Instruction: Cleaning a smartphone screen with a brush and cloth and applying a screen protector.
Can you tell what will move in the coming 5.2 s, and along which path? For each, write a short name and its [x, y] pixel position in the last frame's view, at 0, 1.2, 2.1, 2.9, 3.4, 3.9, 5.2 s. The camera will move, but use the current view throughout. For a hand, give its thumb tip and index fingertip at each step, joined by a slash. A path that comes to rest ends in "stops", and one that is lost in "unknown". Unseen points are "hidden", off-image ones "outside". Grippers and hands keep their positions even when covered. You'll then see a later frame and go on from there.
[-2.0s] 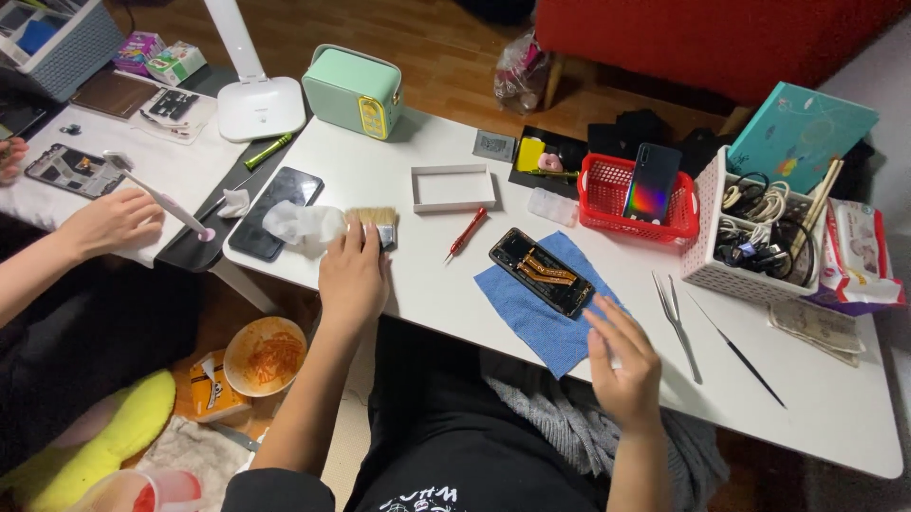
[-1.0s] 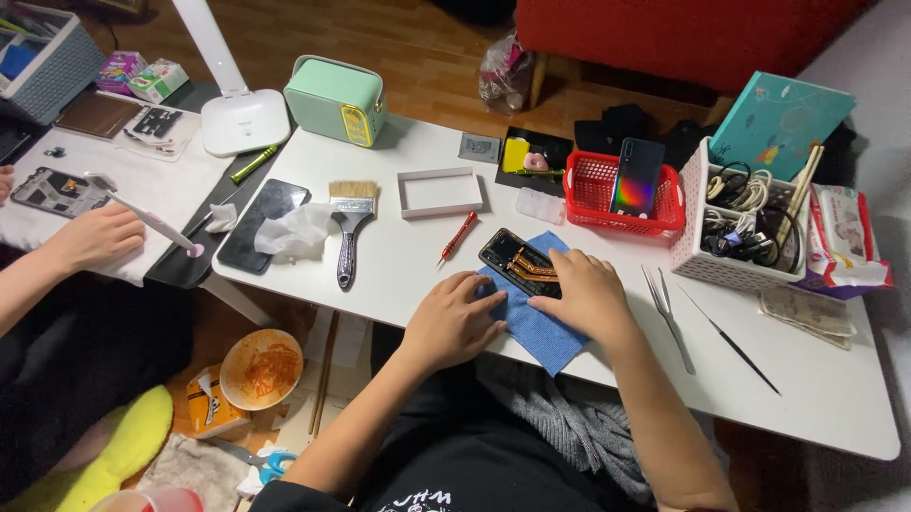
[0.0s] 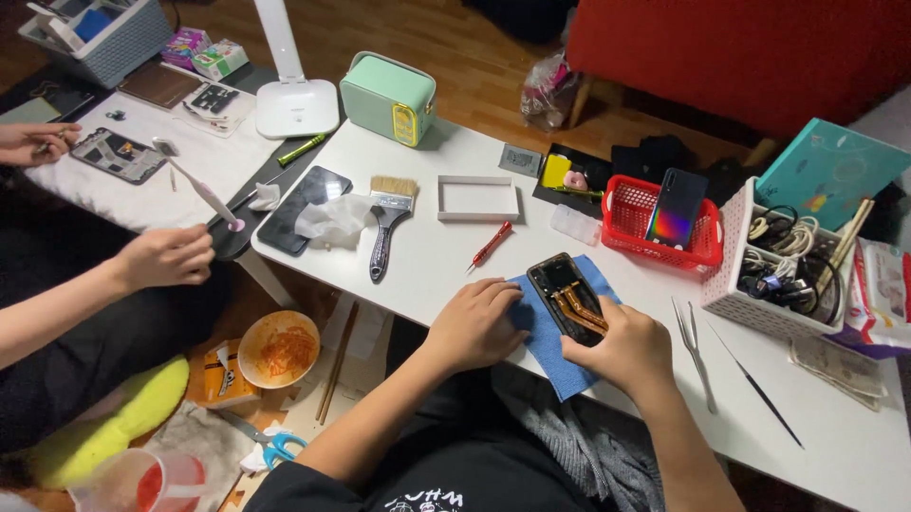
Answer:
black smartphone screen panel: [569, 302] [580, 316] [567, 314] [567, 316] [578, 328] stops
white cleaning wipe: [335, 219] [335, 219] [335, 219] [455, 278] [541, 320] [638, 339] [595, 250]
left hand: [522, 337]/[521, 297] [521, 341]/[523, 279] [521, 340]/[522, 281] [398, 244]/[405, 236] [544, 310]/[527, 248] [526, 297]/[527, 288] [612, 206]/[609, 194]
right hand: [555, 340]/[597, 323] [614, 311]/[567, 334] [551, 343]/[577, 307] [569, 326]/[571, 312] [550, 314]/[548, 312] [658, 337]/[645, 325] [601, 245]/[600, 243]

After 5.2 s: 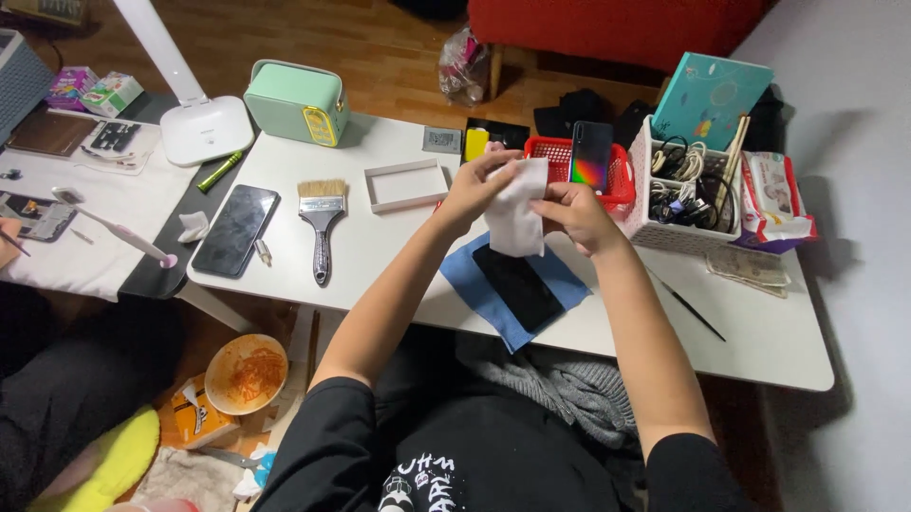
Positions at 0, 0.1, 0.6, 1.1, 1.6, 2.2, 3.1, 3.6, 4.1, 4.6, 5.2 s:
white cleaning wipe: [517, 208] [525, 198] [523, 204] [527, 193] [524, 199] [535, 186] [520, 205] [519, 211] [521, 213] stops
left hand: [523, 164]/[523, 154] [504, 151]/[517, 158] [519, 197]/[517, 173] [518, 191]/[517, 176] [512, 180]/[506, 183] [512, 186]/[498, 166] [528, 192]/[521, 187] [530, 193]/[524, 188] [531, 193]/[528, 183] [533, 196]/[532, 187] [542, 209]/[533, 194]
right hand: [523, 202]/[523, 200] [540, 181]/[538, 182] [537, 195]/[559, 154] [533, 194]/[538, 178] [544, 183]/[548, 183] [565, 174]/[563, 170] [525, 192]/[531, 191] [526, 196]/[529, 199] [527, 190]/[532, 191] stops

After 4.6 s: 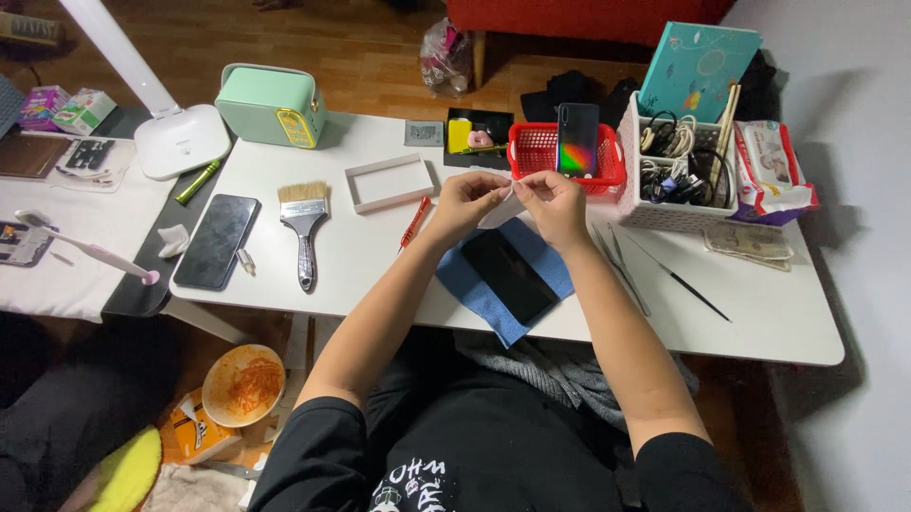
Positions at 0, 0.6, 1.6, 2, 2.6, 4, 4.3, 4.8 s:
left hand: [515, 187]/[514, 178] [525, 200]/[516, 185] [512, 184]/[506, 182] [500, 178]/[494, 176] [497, 175]/[491, 173] [488, 169]/[481, 166] [481, 165]/[475, 165] [497, 172]/[492, 168]
right hand: [508, 182]/[516, 182] [507, 183]/[517, 183] [493, 211]/[502, 208] [495, 207]/[511, 220] [498, 201]/[515, 219] [497, 201]/[502, 204] [510, 187]/[523, 177] [558, 171]/[519, 156]

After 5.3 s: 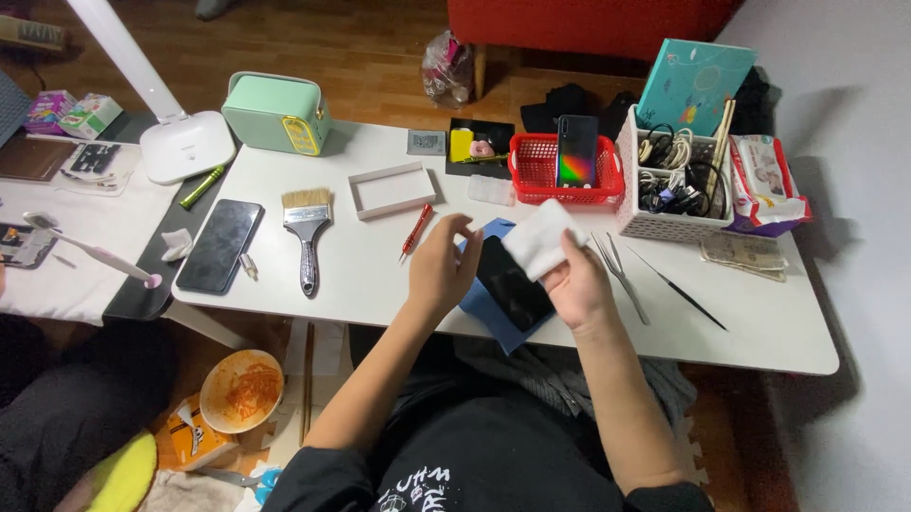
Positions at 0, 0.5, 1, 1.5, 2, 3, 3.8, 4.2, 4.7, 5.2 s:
white cleaning wipe: [542, 238] [497, 288] [511, 298] [469, 262] [463, 260] [486, 262] [498, 291] [511, 309] [517, 304] [496, 272]
left hand: [477, 233]/[473, 222] [474, 319]/[475, 309] [476, 319]/[474, 308] [474, 320]/[471, 313] [479, 326]/[473, 312] stops
right hand: [565, 229]/[546, 224] [490, 330]/[495, 278] [500, 346]/[509, 287] [457, 301]/[467, 252] [456, 288]/[463, 247] [480, 296]/[489, 248] [495, 333]/[500, 276] [503, 353]/[510, 291] [509, 346]/[523, 283] [492, 306]/[500, 259]

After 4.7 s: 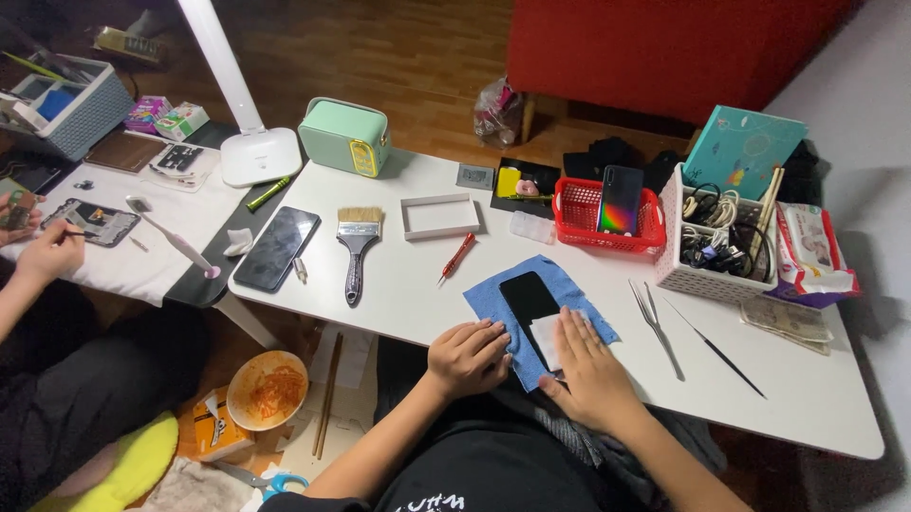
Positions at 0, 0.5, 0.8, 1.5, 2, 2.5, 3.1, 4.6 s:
white cleaning wipe: [549, 340] [531, 306] [520, 285] [497, 306] [526, 312] [549, 340] [528, 325] [529, 351]
right hand: [536, 381]/[557, 320] [524, 338]/[536, 294] [519, 311]/[527, 273] [492, 337]/[495, 297] [510, 350]/[531, 302] [529, 383]/[555, 323] [514, 372]/[531, 317] [528, 387]/[535, 338]

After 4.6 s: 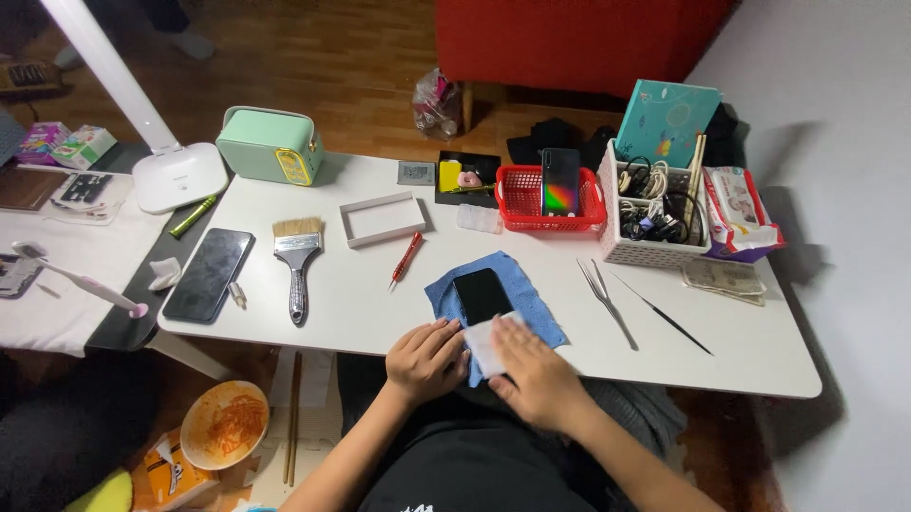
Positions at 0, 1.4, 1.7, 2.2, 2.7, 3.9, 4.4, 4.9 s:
white cleaning wipe: [487, 344] [472, 324] [486, 337] [474, 345] [469, 278] [472, 308] [469, 280] [479, 336]
right hand: [490, 381]/[492, 330] [472, 384]/[476, 317] [481, 386]/[490, 324] [468, 407]/[470, 338] [459, 313]/[474, 271] [457, 350]/[473, 303] [463, 308]/[475, 273] [483, 372]/[478, 324]

